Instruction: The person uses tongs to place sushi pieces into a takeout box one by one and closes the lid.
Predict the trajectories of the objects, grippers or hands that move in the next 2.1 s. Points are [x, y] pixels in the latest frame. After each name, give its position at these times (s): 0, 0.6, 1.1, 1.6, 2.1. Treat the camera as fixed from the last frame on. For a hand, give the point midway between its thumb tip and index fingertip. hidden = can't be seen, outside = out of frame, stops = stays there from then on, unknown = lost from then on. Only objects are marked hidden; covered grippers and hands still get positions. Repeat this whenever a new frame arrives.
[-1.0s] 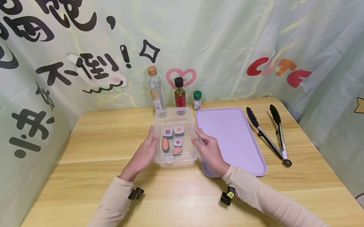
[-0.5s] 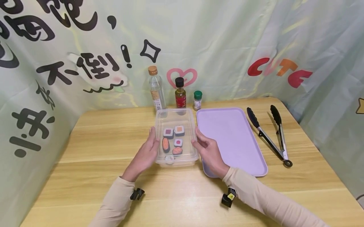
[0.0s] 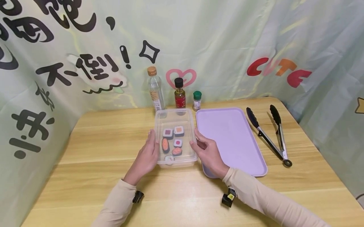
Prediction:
right hand: [195, 136] [195, 126] [182, 114] [180, 115] unknown

